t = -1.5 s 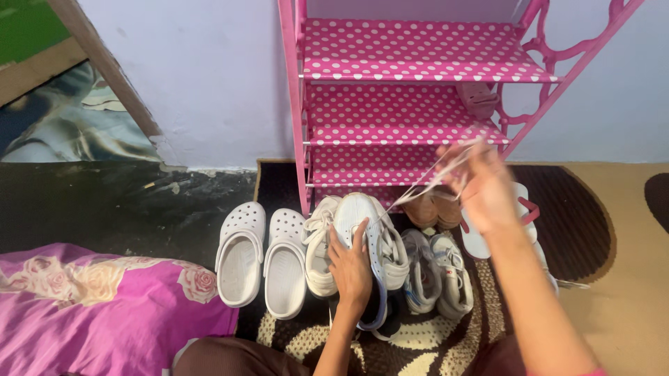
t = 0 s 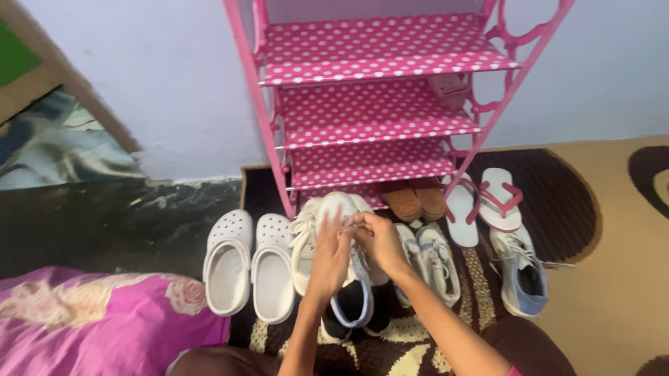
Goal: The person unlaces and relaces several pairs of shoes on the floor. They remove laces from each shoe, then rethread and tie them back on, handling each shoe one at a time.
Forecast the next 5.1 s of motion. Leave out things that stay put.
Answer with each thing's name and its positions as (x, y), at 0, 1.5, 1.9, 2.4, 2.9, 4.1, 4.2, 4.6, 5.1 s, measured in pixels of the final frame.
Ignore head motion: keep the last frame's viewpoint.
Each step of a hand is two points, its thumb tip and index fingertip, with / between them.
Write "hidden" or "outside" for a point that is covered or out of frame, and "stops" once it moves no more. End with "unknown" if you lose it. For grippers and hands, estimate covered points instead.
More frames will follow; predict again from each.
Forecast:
white and light blue sneaker: (346, 257) (468, 247) (475, 255) (467, 256) stops
white and light blue sneaker: (520, 269) (520, 269) (517, 263) (571, 285) (545, 197) (348, 191) (357, 190) stops
left hand: (345, 231)/(341, 208) (448, 263)/(444, 250) (459, 269)/(439, 243) (445, 276)/(442, 269) (461, 229)/(454, 206) (351, 247)/(336, 223) (350, 246)/(344, 222) (345, 243)/(331, 229) (338, 247)/(331, 234)
right hand: (349, 228)/(349, 228) (461, 249)/(455, 241) (512, 254)/(522, 228) (605, 295)/(594, 284) (565, 256)/(567, 240) (376, 242)/(386, 229) (380, 245)/(390, 235) (378, 250)/(388, 237) (386, 262)/(394, 242)

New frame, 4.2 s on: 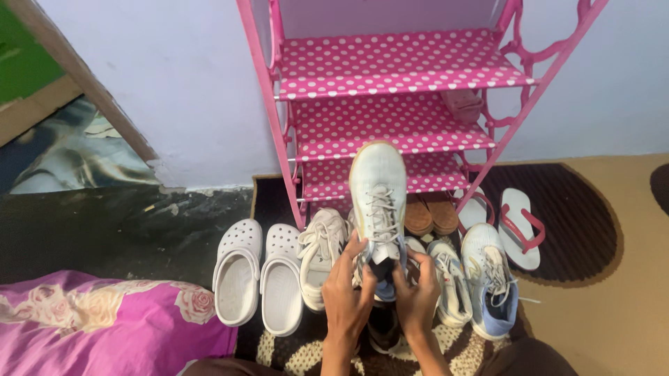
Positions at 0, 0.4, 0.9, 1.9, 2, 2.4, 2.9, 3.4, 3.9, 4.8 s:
white and light blue sneaker: (379, 217) (370, 223) (377, 225) (365, 250) (367, 256) (370, 256) (375, 251) (373, 254) (380, 246) (378, 238)
left hand: (366, 266)/(361, 241) (361, 262)/(347, 247) (354, 267)/(348, 254) (343, 265)/(340, 258) (344, 265)/(339, 258) (343, 262)/(340, 256) (354, 263)/(351, 253) (352, 262)/(348, 252) (366, 269)/(365, 256) (377, 268)/(384, 252)
right hand: (397, 265)/(407, 254) (395, 269)/(405, 256) (403, 282)/(412, 262) (378, 260)/(375, 265) (389, 255)/(384, 260) (399, 245)/(392, 254) (447, 228)/(432, 234) (432, 276)/(420, 280) (389, 272)/(408, 266) (405, 262)/(412, 252)

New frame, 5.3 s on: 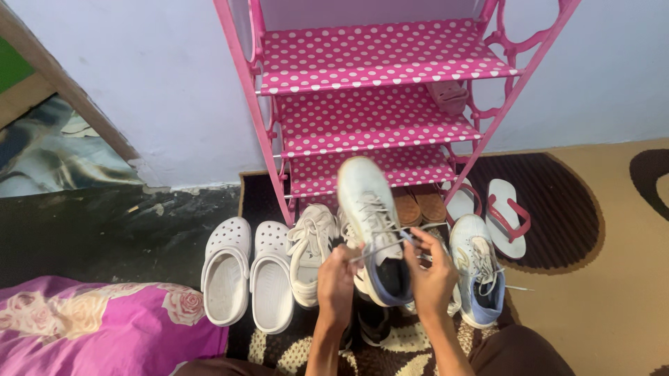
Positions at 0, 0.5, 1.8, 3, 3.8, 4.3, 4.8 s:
white and light blue sneaker: (374, 230) (362, 234) (369, 235) (366, 234) (359, 228) (360, 234) (356, 236)
left hand: (336, 247)/(359, 261) (318, 272)/(337, 287) (362, 263)/(365, 271) (354, 260)/(332, 238) (349, 256)/(342, 249) (340, 256)/(333, 254) (335, 252)/(328, 252)
right hand: (406, 243)/(415, 228) (397, 242)/(403, 236) (391, 257)/(400, 240) (392, 256)/(396, 246) (356, 253)/(360, 242) (375, 267)/(382, 283) (502, 245)/(480, 281)

